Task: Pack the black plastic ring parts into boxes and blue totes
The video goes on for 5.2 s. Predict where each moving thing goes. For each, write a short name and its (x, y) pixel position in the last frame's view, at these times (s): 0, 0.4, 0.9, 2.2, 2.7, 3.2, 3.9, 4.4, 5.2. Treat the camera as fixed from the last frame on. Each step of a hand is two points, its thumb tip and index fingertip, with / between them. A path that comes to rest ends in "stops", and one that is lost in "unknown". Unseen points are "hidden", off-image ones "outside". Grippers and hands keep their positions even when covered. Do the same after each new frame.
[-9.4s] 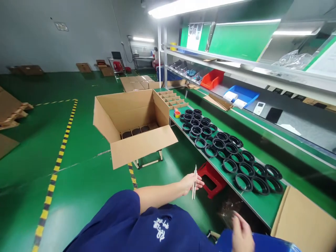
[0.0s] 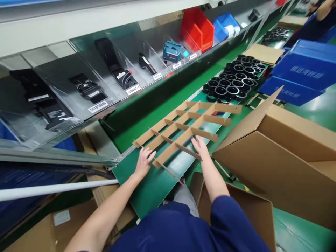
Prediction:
cardboard divider grid: (184, 132) (181, 139) (184, 137) (175, 135) stops
slotted cardboard strip: hidden hidden hidden (109, 103) (114, 106) (121, 110) (178, 138) (198, 150) (194, 149)
left hand: (148, 161)/(156, 155) (148, 171)/(158, 160) (149, 161)/(146, 154) (115, 107)/(112, 107) unknown

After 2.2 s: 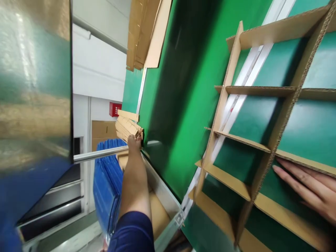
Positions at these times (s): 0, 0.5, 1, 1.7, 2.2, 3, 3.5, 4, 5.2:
slotted cardboard strip: (130, 130) (128, 145) (123, 181) hidden hidden hidden hidden hidden hidden

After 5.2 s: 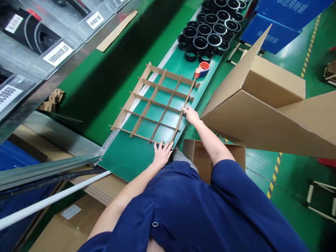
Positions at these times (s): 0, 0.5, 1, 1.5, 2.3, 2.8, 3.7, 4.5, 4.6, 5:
slotted cardboard strip: (184, 109) (185, 110) (186, 115) (185, 114) (185, 112) (185, 113) (186, 111) (187, 116) (186, 115) (187, 111)
left hand: (171, 151)/(173, 143) (172, 125)/(177, 118) (173, 120)/(179, 118) (175, 115)/(180, 113) (178, 99)/(185, 91) (177, 100)/(185, 91) (178, 100)/(185, 91) (178, 100)/(185, 90) (178, 99)/(185, 91) (166, 110)/(169, 105)
right hand: (188, 114)/(182, 109) (187, 112)/(183, 111) (189, 113)/(187, 113) (189, 106)/(188, 103) (189, 99)/(194, 93) (195, 89)/(201, 84) (195, 87)/(200, 80) (194, 86)/(199, 81) (193, 86)/(198, 81) (193, 85)/(199, 78)

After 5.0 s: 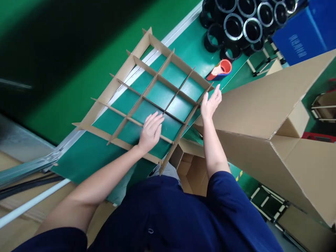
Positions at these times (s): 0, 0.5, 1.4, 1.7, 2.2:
slotted cardboard strip: (186, 125) (188, 122) (184, 132) (185, 131) (183, 133)
left hand: (161, 129)/(167, 122) (145, 172)/(147, 162) (153, 151)/(167, 140) (153, 155)/(164, 143) (147, 168)/(155, 160)
right hand: (205, 96)/(214, 88) (197, 111)/(198, 100) (175, 144)/(174, 144) (176, 146)/(173, 143) (163, 162)/(161, 159)

